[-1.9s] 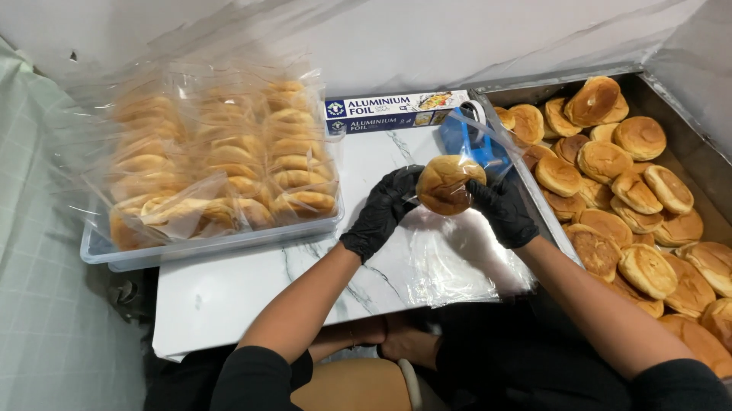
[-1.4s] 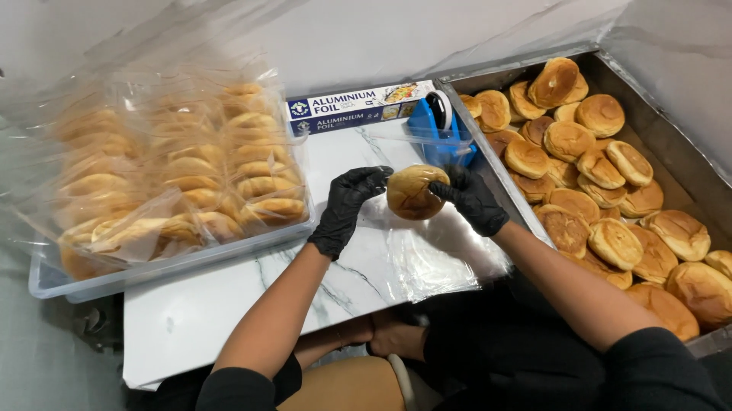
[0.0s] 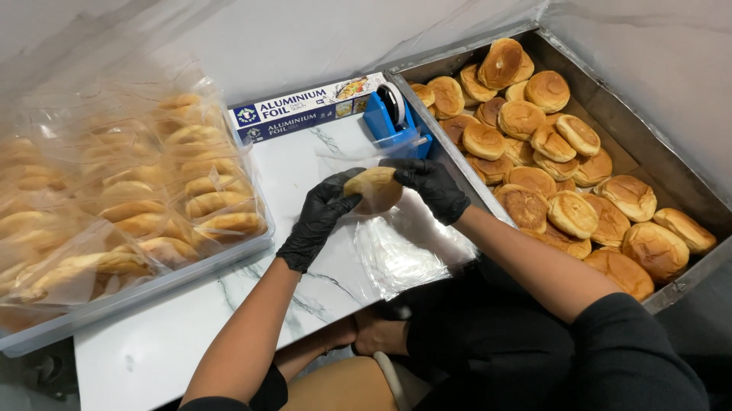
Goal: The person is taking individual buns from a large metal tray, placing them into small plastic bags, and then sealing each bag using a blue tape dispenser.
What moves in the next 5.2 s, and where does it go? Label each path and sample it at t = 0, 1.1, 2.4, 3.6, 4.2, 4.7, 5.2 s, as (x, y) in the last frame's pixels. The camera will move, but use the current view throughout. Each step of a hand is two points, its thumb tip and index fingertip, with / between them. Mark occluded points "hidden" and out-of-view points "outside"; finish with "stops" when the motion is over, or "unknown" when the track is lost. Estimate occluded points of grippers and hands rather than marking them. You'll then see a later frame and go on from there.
bun in a clear plastic bag: (373, 190) (400, 167) (367, 235) stops
left hand: (371, 194)/(361, 180) (342, 180)/(345, 157) (353, 250)/(370, 223) (360, 243)/(371, 223) stops
right hand: (387, 167)/(386, 157) (400, 171)/(406, 145) (306, 97)/(305, 88) (653, 141)/(643, 127) (668, 156)/(664, 130) (670, 181)/(662, 155) (646, 198)/(640, 181)

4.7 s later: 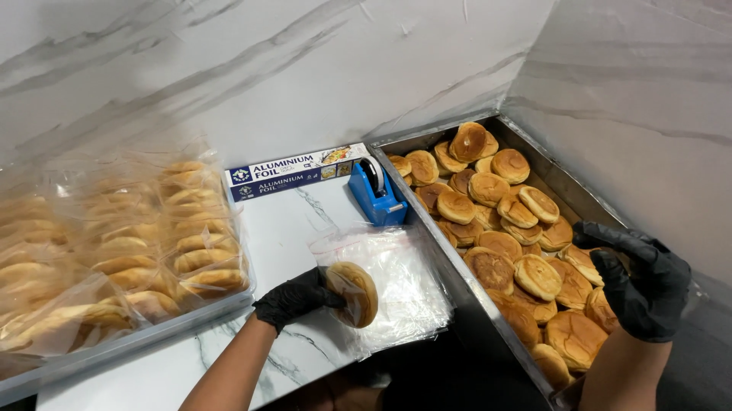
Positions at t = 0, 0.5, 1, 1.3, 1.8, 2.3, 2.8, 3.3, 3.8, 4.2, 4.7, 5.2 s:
bun in a clear plastic bag: (351, 293) (348, 289) (353, 274) (331, 239) (313, 224) (266, 147) (260, 158) (282, 203) (285, 196) (277, 143) (245, 141) (247, 145)
left hand: (344, 301)/(358, 283) (342, 299)/(355, 280) (350, 284)/(360, 269) (335, 248)/(331, 231) (296, 221)/(296, 213) (305, 227)/(302, 225) (303, 223)/(303, 222) (307, 222)/(301, 218) (310, 224)/(292, 211) (311, 226)/(287, 205) stops
right hand: (600, 251)/(591, 229) (589, 264)/(584, 250) (552, 248)/(541, 237) (412, 241)/(403, 207) (323, 194)/(327, 193) (281, 116)/(286, 113) (268, 141)/(282, 117) (294, 168)/(315, 155) (310, 178)/(314, 175) (307, 123)/(313, 126) (265, 128)/(280, 123) (280, 150)/(285, 146)

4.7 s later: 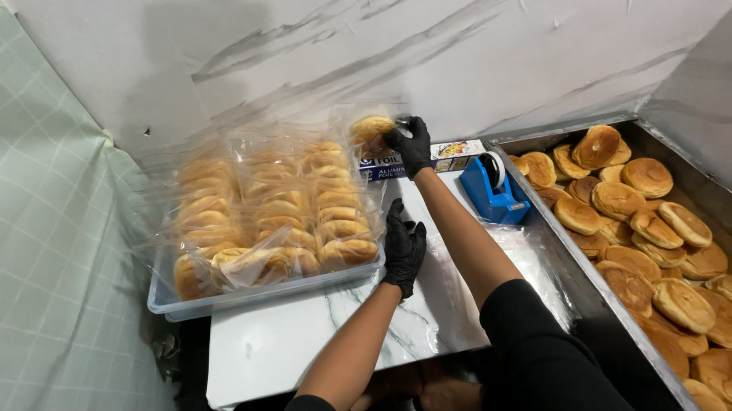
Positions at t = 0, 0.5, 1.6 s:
left hand: (419, 224)/(399, 200) (418, 224)/(398, 199) (468, 291)/(457, 261)
right hand: (386, 124)/(400, 120) (394, 146)/(399, 142) (494, 279)/(485, 242)

